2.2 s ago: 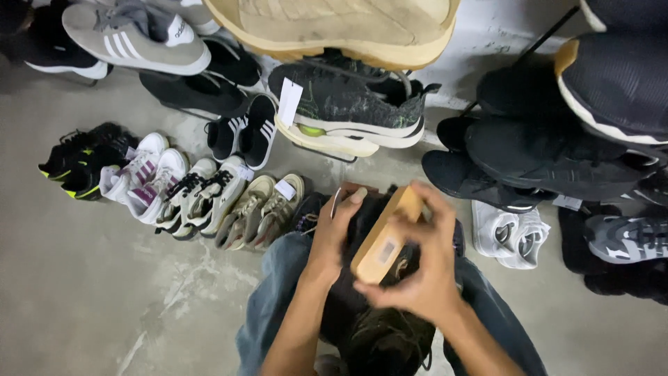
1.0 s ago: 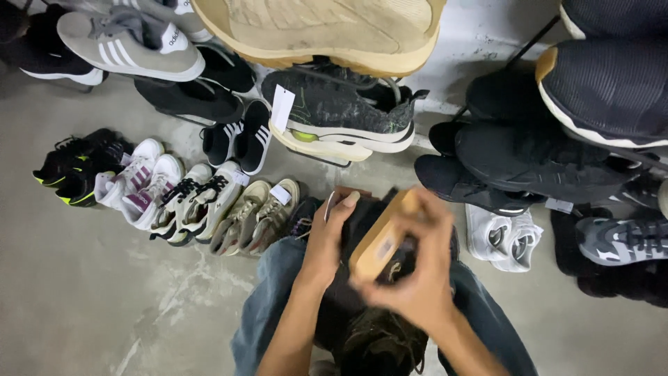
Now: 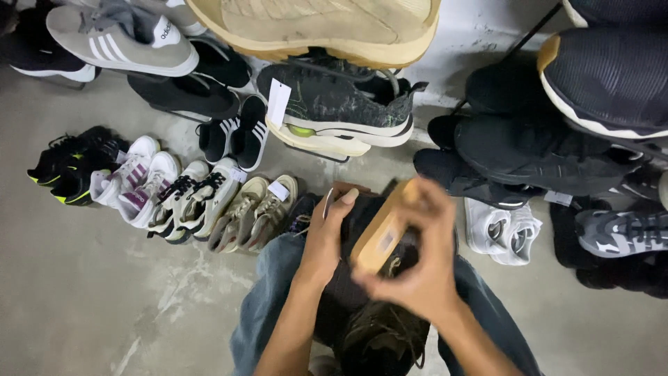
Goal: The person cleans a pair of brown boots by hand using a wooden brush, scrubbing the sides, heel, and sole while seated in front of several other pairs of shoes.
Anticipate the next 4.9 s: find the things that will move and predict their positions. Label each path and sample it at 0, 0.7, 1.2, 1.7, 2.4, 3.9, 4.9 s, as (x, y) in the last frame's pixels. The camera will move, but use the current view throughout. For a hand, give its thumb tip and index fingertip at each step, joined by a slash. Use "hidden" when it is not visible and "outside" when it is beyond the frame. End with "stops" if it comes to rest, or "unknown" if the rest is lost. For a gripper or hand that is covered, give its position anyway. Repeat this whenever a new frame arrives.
wooden shoe brush: (385, 227) (375, 242) (398, 211) (385, 245) (384, 239) (390, 225) (381, 229)
left hand: (353, 194)/(367, 184) (356, 194)/(362, 199) (356, 191)/(366, 197) (361, 195)/(368, 192) (356, 191)/(363, 198) (349, 188)/(352, 210) (339, 185)/(356, 195)
right hand: (354, 276)/(399, 205) (349, 287)/(382, 225) (370, 248)/(413, 195) (357, 288)/(394, 229) (358, 290)/(397, 219) (357, 268)/(399, 208) (350, 274)/(394, 207)

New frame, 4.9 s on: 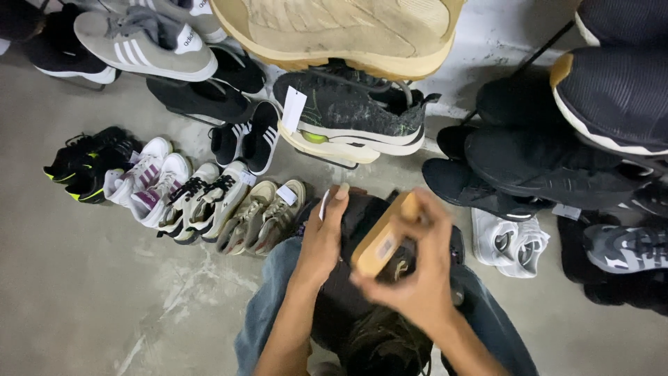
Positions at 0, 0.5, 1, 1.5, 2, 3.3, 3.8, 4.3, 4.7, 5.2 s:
wooden shoe brush: (384, 235) (389, 231) (393, 227) (379, 240) (396, 226) (400, 217) (388, 236) (393, 228) stops
left hand: (344, 190)/(360, 200) (346, 191)/(345, 182) (344, 189)/(354, 186) (343, 187)/(337, 184) (344, 188)/(357, 193) (347, 187)/(356, 202) (349, 190)/(361, 196) (346, 187)/(355, 186) (344, 186)/(360, 200) (345, 188)/(355, 205)
right hand: (351, 278)/(398, 213) (357, 276)/(404, 213) (357, 266)/(405, 209) (353, 288)/(390, 227) (362, 266)/(411, 209) (370, 249)/(413, 202) (358, 275)/(397, 219) (365, 269)/(405, 209) stops

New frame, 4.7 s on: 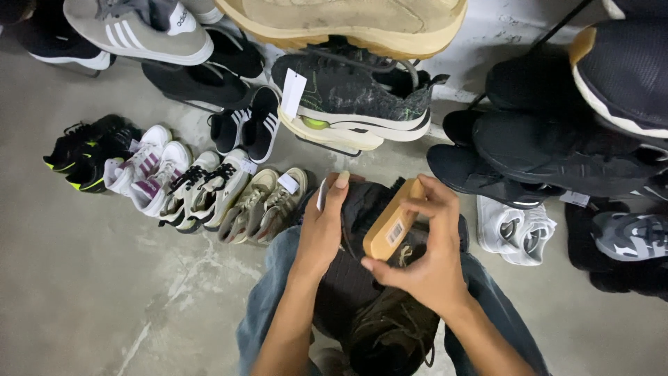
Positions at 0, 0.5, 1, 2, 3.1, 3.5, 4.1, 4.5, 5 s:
left hand: (342, 177)/(360, 190) (344, 179)/(354, 196) (347, 179)/(355, 195) (344, 177)/(356, 183) (343, 177)/(355, 177) (341, 176)/(356, 187) (344, 179)/(351, 199) (344, 179)/(352, 200) (343, 178)/(356, 194)
right hand: (365, 260)/(405, 201) (368, 259)/(408, 200) (367, 268)/(406, 207) (365, 274)/(402, 210) (366, 273)/(402, 210) (368, 267)/(409, 205) (371, 260)/(410, 203) (374, 254)/(413, 205) (370, 264)/(406, 205)

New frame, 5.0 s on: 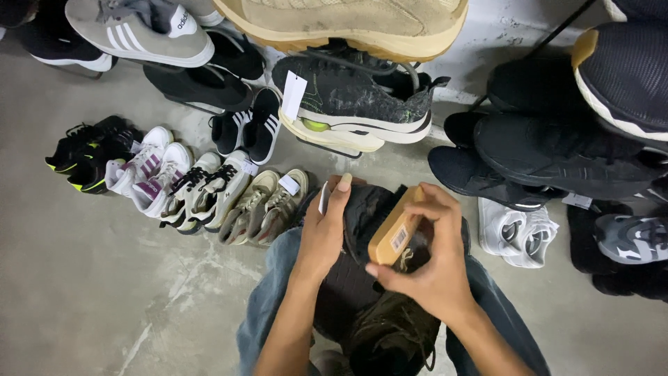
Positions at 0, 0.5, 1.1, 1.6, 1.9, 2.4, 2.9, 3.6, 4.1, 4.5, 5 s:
wooden shoe brush: (396, 227) (403, 217) (396, 230) (402, 217) (396, 224) (402, 219) (393, 229) (396, 228) (402, 221) (395, 227) (407, 212)
left hand: (344, 180)/(357, 196) (344, 181)/(355, 202) (348, 182)/(360, 196) (347, 179)/(354, 201) (345, 181)/(359, 194) (348, 179)/(360, 198) (347, 179)/(346, 210) (350, 181)/(349, 209) (347, 180)/(360, 200) stops
right hand: (371, 267)/(408, 207) (379, 249)/(418, 203) (371, 273)/(405, 212) (375, 248)/(419, 202) (370, 263)/(413, 203) (376, 253)/(417, 206) (368, 270)/(405, 210) (374, 267)/(407, 210) (378, 254)/(420, 203) (374, 269)/(406, 212) (383, 240)/(422, 198)

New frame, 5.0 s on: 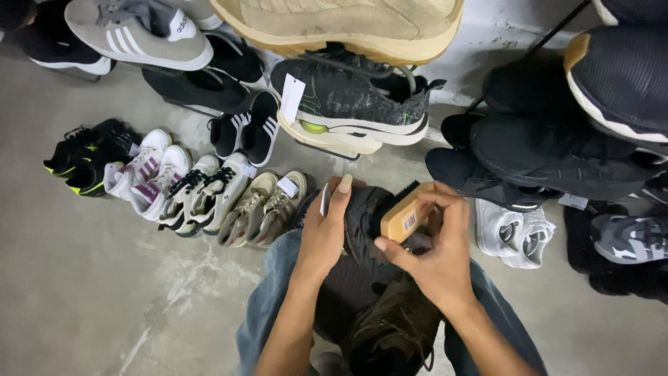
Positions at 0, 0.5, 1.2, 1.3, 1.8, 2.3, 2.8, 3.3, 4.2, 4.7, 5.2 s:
wooden shoe brush: (405, 213) (394, 227) (394, 227) (401, 217) (397, 225) (404, 214) (399, 220) stops
left hand: (346, 180)/(358, 202) (346, 182)/(358, 200) (346, 182)/(350, 207) (343, 183)/(358, 195) (346, 182)/(351, 210) (344, 180)/(353, 204) (345, 182)/(352, 204) (345, 181)/(355, 201) (345, 181)/(357, 203) (342, 180)/(354, 180) (343, 181)/(355, 201)
right hand: (381, 241)/(420, 199) (371, 268)/(405, 211) (370, 269)/(392, 215) (376, 253)/(408, 202) (375, 265)/(397, 211) (378, 247)/(406, 200) (378, 259)/(400, 206) (385, 263)/(402, 204) (382, 256)/(405, 209) (383, 248)/(407, 204) (379, 257)/(405, 206)

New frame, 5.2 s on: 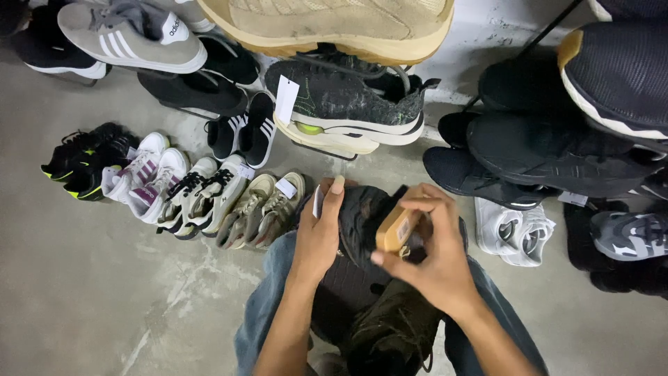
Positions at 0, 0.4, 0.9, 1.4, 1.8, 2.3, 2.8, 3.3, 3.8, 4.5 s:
wooden shoe brush: (399, 222) (394, 223) (400, 212) (401, 208) (396, 213) (394, 213) (405, 202) (404, 207) stops
left hand: (338, 182)/(350, 202) (341, 183)/(348, 206) (341, 176)/(331, 171) (341, 176)/(331, 170) (341, 179)/(334, 172) (344, 178)/(336, 172) (342, 183)/(341, 176) (340, 178)/(335, 172) (336, 172)/(328, 168) (331, 183)/(347, 180)
right hand: (376, 258)/(401, 206) (374, 261)/(394, 210) (370, 247)/(403, 199) (372, 241)/(404, 194) (367, 250)/(398, 198) (365, 256)/(397, 198) (378, 222)/(413, 183) (378, 229)/(410, 187) (367, 246)/(405, 194) (375, 236)/(409, 190)

